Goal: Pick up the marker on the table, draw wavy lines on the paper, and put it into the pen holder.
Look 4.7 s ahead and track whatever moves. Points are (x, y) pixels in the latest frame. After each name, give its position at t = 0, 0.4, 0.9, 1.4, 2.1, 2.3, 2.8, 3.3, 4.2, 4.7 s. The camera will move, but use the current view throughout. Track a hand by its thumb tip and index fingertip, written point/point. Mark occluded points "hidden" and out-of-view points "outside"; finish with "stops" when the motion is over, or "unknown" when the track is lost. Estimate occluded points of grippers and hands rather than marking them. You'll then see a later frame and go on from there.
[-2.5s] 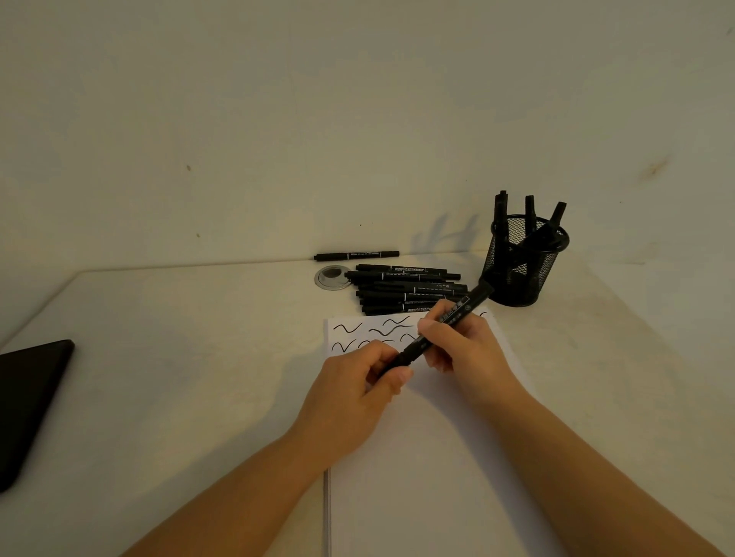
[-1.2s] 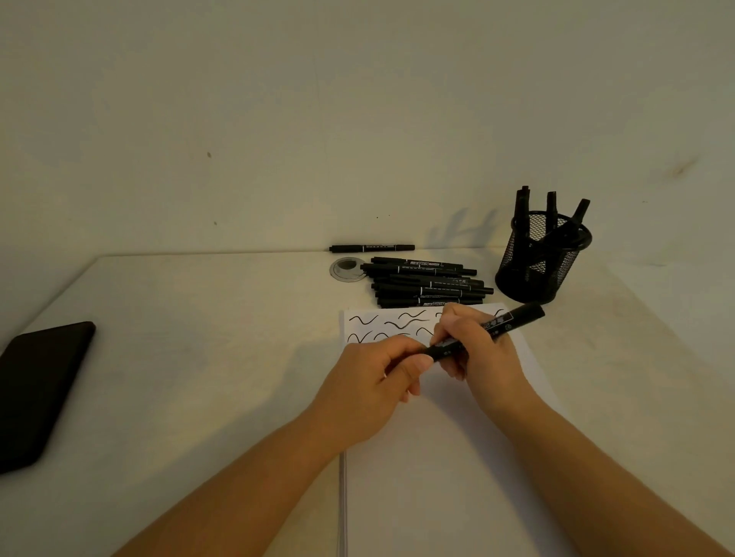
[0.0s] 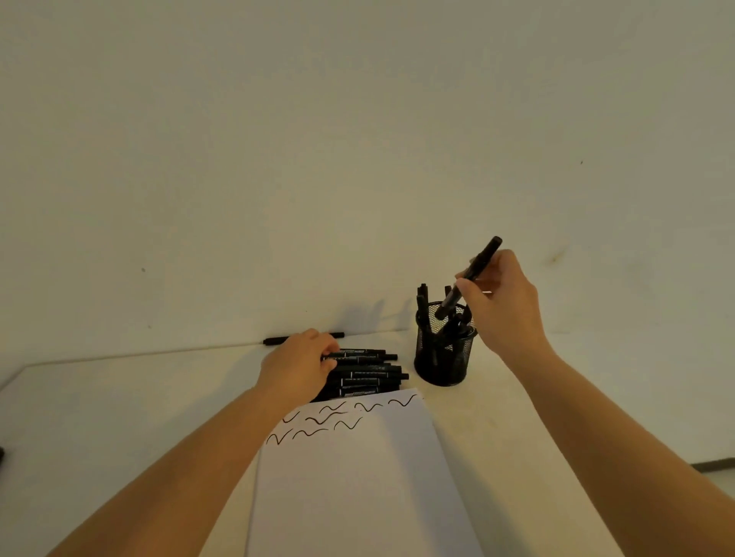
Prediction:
black marker: (469, 277) (461, 297) (447, 328) hidden hidden hidden hidden hidden hidden hidden
black marker: hidden hidden (358, 371) (356, 369) (369, 362) (394, 406) (430, 410) (406, 385) (425, 393) (397, 409)
left hand: (333, 355)/(338, 347) (336, 351)/(338, 351) (340, 356)/(336, 350) (338, 365)/(336, 357) (337, 376)/(341, 377) (353, 415)/(357, 431) (323, 454)/(316, 491) (335, 420)/(333, 428) (332, 427)/(338, 417) (343, 440)/(342, 436)
right hand: (460, 276)/(470, 265) (455, 297)/(461, 280) (438, 314)/(446, 322) (436, 314)/(443, 313) (371, 367)/(366, 381) (375, 378)/(363, 411) (411, 393)/(416, 414) (388, 382)/(385, 388) (409, 392)/(409, 406) (373, 405)/(371, 414)

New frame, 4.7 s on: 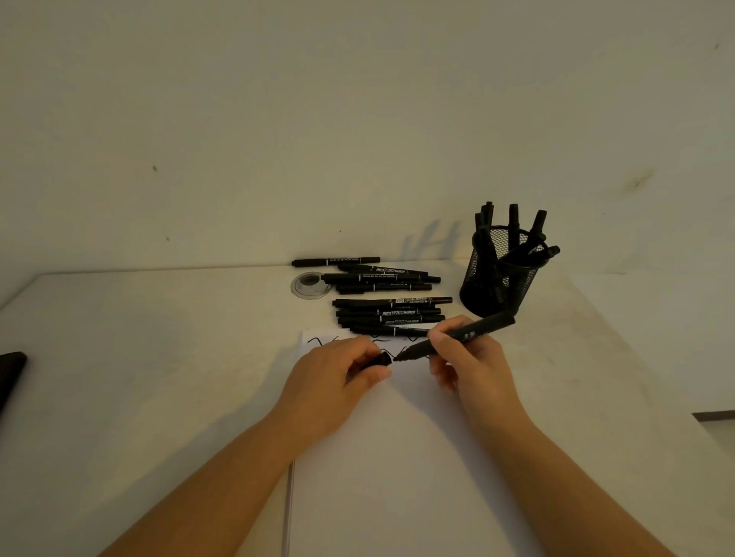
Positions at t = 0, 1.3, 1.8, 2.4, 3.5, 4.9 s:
black marker: (455, 338) (448, 381) (453, 377) (461, 287) (508, 240) hidden
black marker: (400, 332) (400, 332) (400, 332) (400, 332) (411, 333) (545, 309)
left hand: (389, 366)/(387, 362) (396, 382)/(402, 410) (404, 385)/(414, 416) (442, 271)/(434, 302) (399, 323)/(399, 313) (389, 362)/(391, 404)
right hand: (426, 331)/(427, 340) (420, 356)/(422, 386) (432, 345)/(433, 382) (459, 291)/(458, 278) (503, 231)/(514, 236) (529, 295)/(513, 316)

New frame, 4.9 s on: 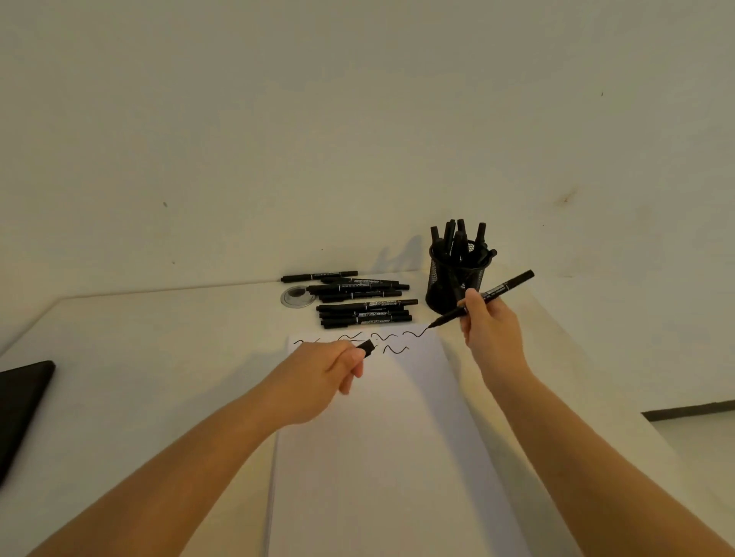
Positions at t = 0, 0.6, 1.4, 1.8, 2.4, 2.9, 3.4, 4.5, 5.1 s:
black marker: (481, 300) (464, 314) (467, 322) (433, 337) (425, 359) (422, 360) (386, 343) (482, 218) (461, 248)
left hand: (359, 347)/(361, 380) (400, 384)/(409, 374) (389, 374)/(388, 384) (388, 370)/(387, 381) (382, 365)/(386, 379) (378, 364)/(382, 389) (359, 341)/(358, 355) (348, 296)/(351, 286) (350, 292)/(350, 288)
right hand: (470, 290)/(458, 307) (445, 314)/(442, 322) (443, 318)/(438, 324) (414, 337)/(415, 342) (410, 336)/(397, 359) (409, 336)/(396, 368) (407, 330)/(403, 330) (484, 204)/(491, 196) (458, 254)/(455, 225)

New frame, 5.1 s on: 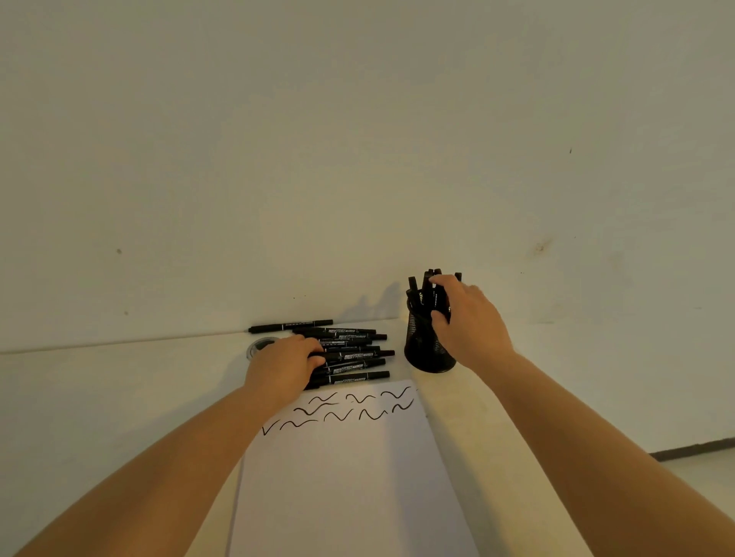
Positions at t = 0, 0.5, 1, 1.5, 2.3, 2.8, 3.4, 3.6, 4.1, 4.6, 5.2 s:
black marker: (342, 356) (373, 358) (352, 397) (418, 404) (321, 407) (318, 410) (319, 416) (291, 430) (269, 441) (263, 426) (377, 306)
left hand: (323, 346)/(323, 341) (339, 385)/(344, 383) (325, 434)/(331, 461) (265, 462)/(274, 448) (242, 476)/(255, 467) (242, 475)/(252, 471) (243, 464)/(246, 475) (244, 466)/(248, 479) (228, 453)/(227, 489) (230, 441)/(243, 451) (277, 305)/(280, 323)
right hand: (437, 308)/(433, 277) (371, 340)/(361, 348) (341, 387)/(324, 412) (413, 390)/(394, 409) (309, 404)/(298, 422) (302, 407)/(308, 426) (305, 406)/(302, 416) (285, 417)/(281, 431) (248, 445)/(243, 454) (277, 406)/(282, 434) (365, 302)/(367, 285)

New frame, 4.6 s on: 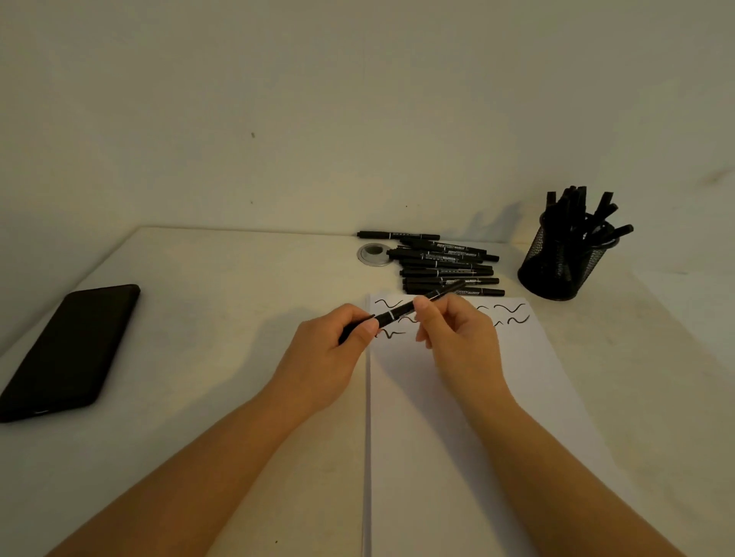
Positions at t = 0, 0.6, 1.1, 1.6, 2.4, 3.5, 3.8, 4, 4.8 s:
black marker: (404, 310) (532, 211) (599, 183) (580, 218) hidden hidden hidden hidden hidden
black marker: (397, 235) (397, 235) (404, 235) (401, 241) (477, 272) (472, 294) (479, 304) (467, 311) (491, 305)
left hand: (370, 319)/(380, 331) (418, 198)/(412, 221) (391, 231)/(392, 224) (387, 237)/(383, 235) (454, 295)/(455, 285) (382, 307)/(381, 315) (380, 310)/(378, 317) (381, 311)/(379, 317) (392, 325)/(395, 320)
right hand: (415, 295)/(419, 322) (519, 204)/(522, 186) (594, 175)/(607, 155) (577, 215)/(574, 191) (479, 255)/(469, 279) (456, 287)/(451, 293) (460, 295)/(459, 301) (444, 307)/(442, 312) (478, 294)/(472, 302)

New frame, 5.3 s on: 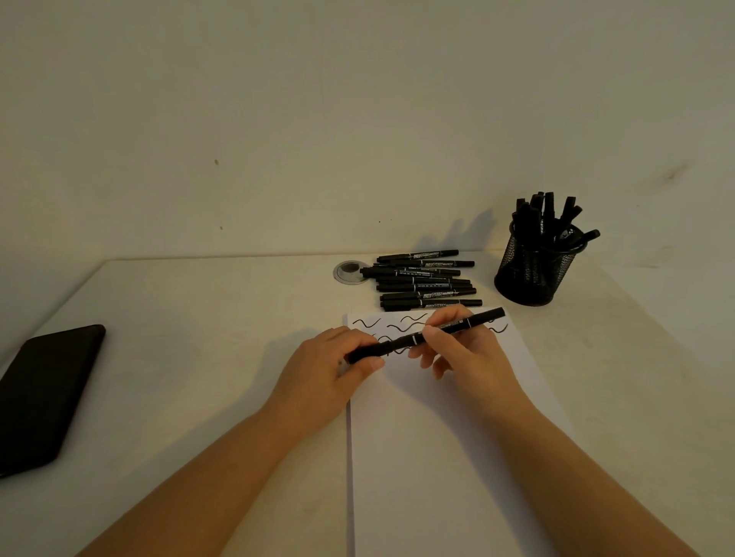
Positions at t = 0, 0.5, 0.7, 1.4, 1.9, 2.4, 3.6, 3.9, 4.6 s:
black marker: (426, 334) (418, 340) (417, 344) (411, 328) (532, 236) (590, 202) hidden hidden hidden
black marker: (432, 304) (432, 304) (432, 304) (432, 304) (432, 304) (431, 303) (465, 258) (470, 276) (502, 300)
left hand: (380, 354)/(383, 348) (371, 335)/(373, 366) (367, 337)/(371, 370) (389, 317)/(374, 343) (434, 261)/(417, 281) (415, 295)/(409, 286) (435, 280)/(445, 291) (435, 303)/(439, 313) (384, 323)/(383, 327)
right hand: (422, 327)/(423, 328) (402, 344)/(408, 343) (401, 349)/(408, 344) (400, 337)/(403, 325) (526, 243)/(528, 232) (589, 203)/(598, 188) (487, 245)/(469, 257) (485, 254)/(464, 266) (478, 292)/(480, 304)

